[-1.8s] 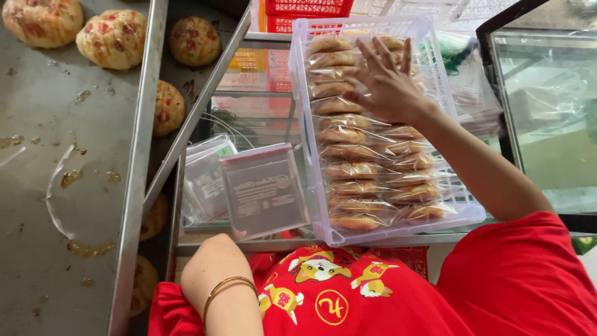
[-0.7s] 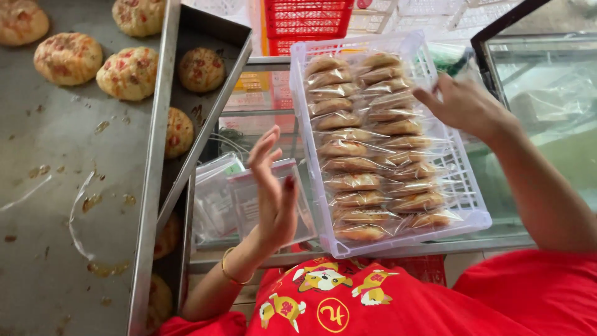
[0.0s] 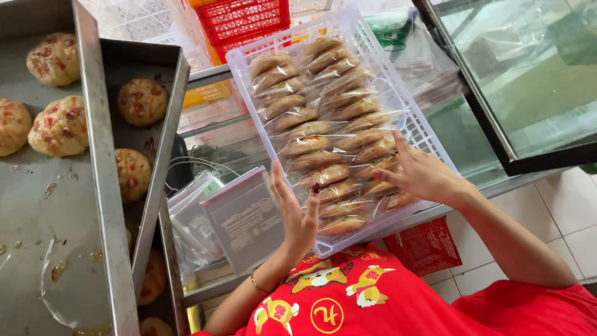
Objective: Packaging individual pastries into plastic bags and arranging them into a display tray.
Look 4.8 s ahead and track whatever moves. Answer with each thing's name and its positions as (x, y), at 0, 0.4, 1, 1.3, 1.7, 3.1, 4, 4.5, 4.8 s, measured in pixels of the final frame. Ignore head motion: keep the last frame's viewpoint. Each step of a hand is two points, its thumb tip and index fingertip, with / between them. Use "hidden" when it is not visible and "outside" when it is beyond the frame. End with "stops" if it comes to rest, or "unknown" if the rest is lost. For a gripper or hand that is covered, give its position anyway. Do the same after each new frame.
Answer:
left hand: (317, 191)/(274, 163) (383, 178)/(392, 149) (357, 192)/(352, 140) (328, 191)/(301, 143) (323, 187)/(295, 148) (305, 260)/(289, 240) (335, 332)/(330, 335) (318, 214)/(293, 190) (326, 197)/(297, 173)
right hand: (380, 172)/(402, 126) (418, 178)/(423, 156) (413, 187)/(423, 148) (359, 181)/(356, 131) (322, 188)/(300, 150) (369, 179)/(354, 180) (436, 260)/(416, 272) (373, 190)/(354, 172) (357, 163)/(345, 146)

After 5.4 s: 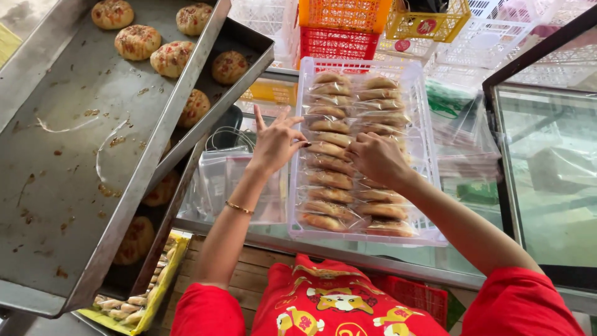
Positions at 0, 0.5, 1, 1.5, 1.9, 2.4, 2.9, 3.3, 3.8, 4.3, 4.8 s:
white plastic crate filled with bagged pastries: (366, 151) (366, 151) (366, 151) (366, 151) (367, 154) (359, 148) (347, 144) stops
clear plastic pastry bag: (252, 187) (252, 187) (252, 187) (252, 187) (252, 187) (252, 187) (252, 187) (252, 187) (243, 187) (237, 184) (231, 184)
left hand: (306, 147)/(305, 145) (305, 163)/(305, 154) (298, 154)/(297, 154) (295, 192)/(282, 163) (293, 188)/(289, 155) (259, 175)/(249, 157) (230, 191)/(209, 179) (227, 186)/(224, 186) (230, 184)/(222, 190) (231, 185)/(235, 185) (232, 184)/(223, 198)
right hand: (347, 157)/(353, 155) (346, 175)/(347, 162) (366, 173)/(366, 162) (420, 193)/(462, 161) (418, 213)/(423, 169) (425, 208)/(429, 167) (427, 195)/(446, 163) (323, 191)/(344, 160) (227, 225)/(218, 203) (231, 222)/(229, 197) (236, 218)/(235, 196)

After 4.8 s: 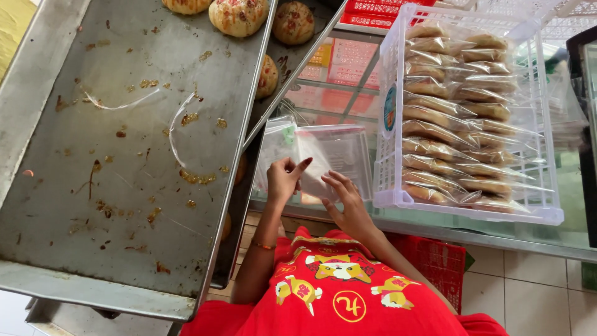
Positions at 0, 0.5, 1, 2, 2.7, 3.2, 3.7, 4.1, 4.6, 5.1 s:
clear plastic pastry bag: (325, 165) (306, 167) (319, 199) (317, 258) (298, 203) (258, 165) (207, 126) (133, 98) (106, 72) (109, 74)
left hand: (311, 162)/(298, 177) (274, 158)/(275, 166) (316, 218)/(293, 200) (307, 251)/(309, 238) (282, 209)/(305, 181) (240, 186)/(253, 166) (212, 166)/(218, 135) (122, 99)/(108, 53) (95, 82)/(77, 37) (108, 91)/(92, 46)
right hand: (324, 201)/(324, 177) (324, 201)/(323, 179) (359, 218)/(368, 171) (343, 262)/(326, 253) (323, 206)/(319, 187) (307, 181)/(297, 156) (261, 173)/(255, 127) (216, 120)/(212, 35) outside outside

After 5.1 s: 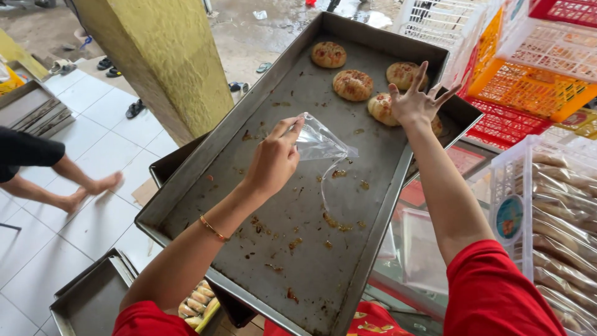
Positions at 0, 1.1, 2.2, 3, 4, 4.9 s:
clear plastic pastry bag: (322, 140) (327, 141) (330, 142) (330, 142) (302, 127) (291, 121)
round pastry with red topping: (384, 108) (386, 110) (376, 99) (355, 107) (356, 104) (354, 83)
left hand: (293, 147)/(301, 116) (300, 148)/(308, 119) (304, 148)/(311, 118) (301, 148)/(308, 118) (279, 134)/(280, 106) (274, 133)/(271, 97)
right hand: (390, 87)/(428, 62) (386, 88)/(427, 74) (398, 81)/(403, 66) (369, 93)/(366, 87) (371, 88)/(370, 91) (384, 72)/(371, 78)

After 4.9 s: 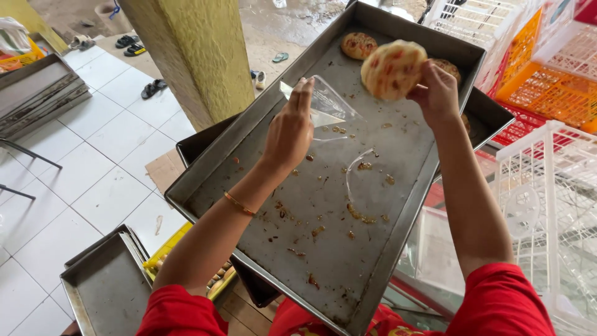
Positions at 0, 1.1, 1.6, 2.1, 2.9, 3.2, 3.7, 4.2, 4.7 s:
clear plastic pastry bag: (325, 105) (322, 95) (320, 98) (341, 102) (355, 137) (362, 144) (385, 165) (377, 154) (353, 155)
round pastry with red topping: (394, 70) (351, 125) (357, 122) (349, 113) (354, 148) (363, 155) (381, 182) (369, 175) (349, 173)
left hand: (305, 115)/(307, 77) (320, 122)/(326, 80) (327, 126)/(342, 94) (355, 151)/(376, 127) (338, 139)/(348, 96) (347, 142)/(356, 95) (334, 126)/(350, 105) (350, 132)/(370, 121) (333, 122)/(342, 103)
right hand: (428, 62)/(411, 67) (389, 140)/(364, 132) (389, 138)/(364, 131) (381, 137)/(364, 132) (380, 182)/(373, 169) (377, 184)/(400, 145) (418, 156)/(410, 163) (409, 154)/(403, 157) (341, 108)/(351, 97)

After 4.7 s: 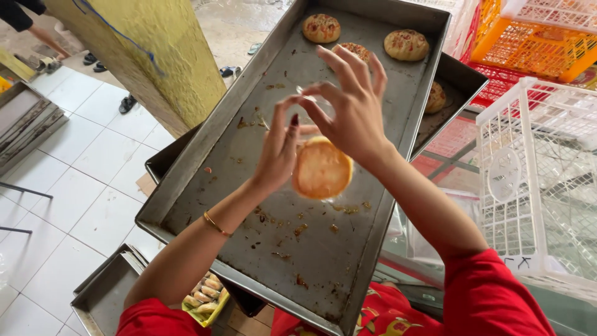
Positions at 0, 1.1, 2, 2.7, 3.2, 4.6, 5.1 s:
clear plastic pastry bag: (324, 149) (328, 140) outside outside outside outside outside
round pastry with red topping: (323, 168) (323, 158) outside outside outside outside outside
left hand: (296, 120)/(302, 99) (322, 106)/(331, 72) outside outside outside outside outside
right hand: (302, 104)/(310, 91) (350, 78)/(354, 73) outside outside outside outside outside

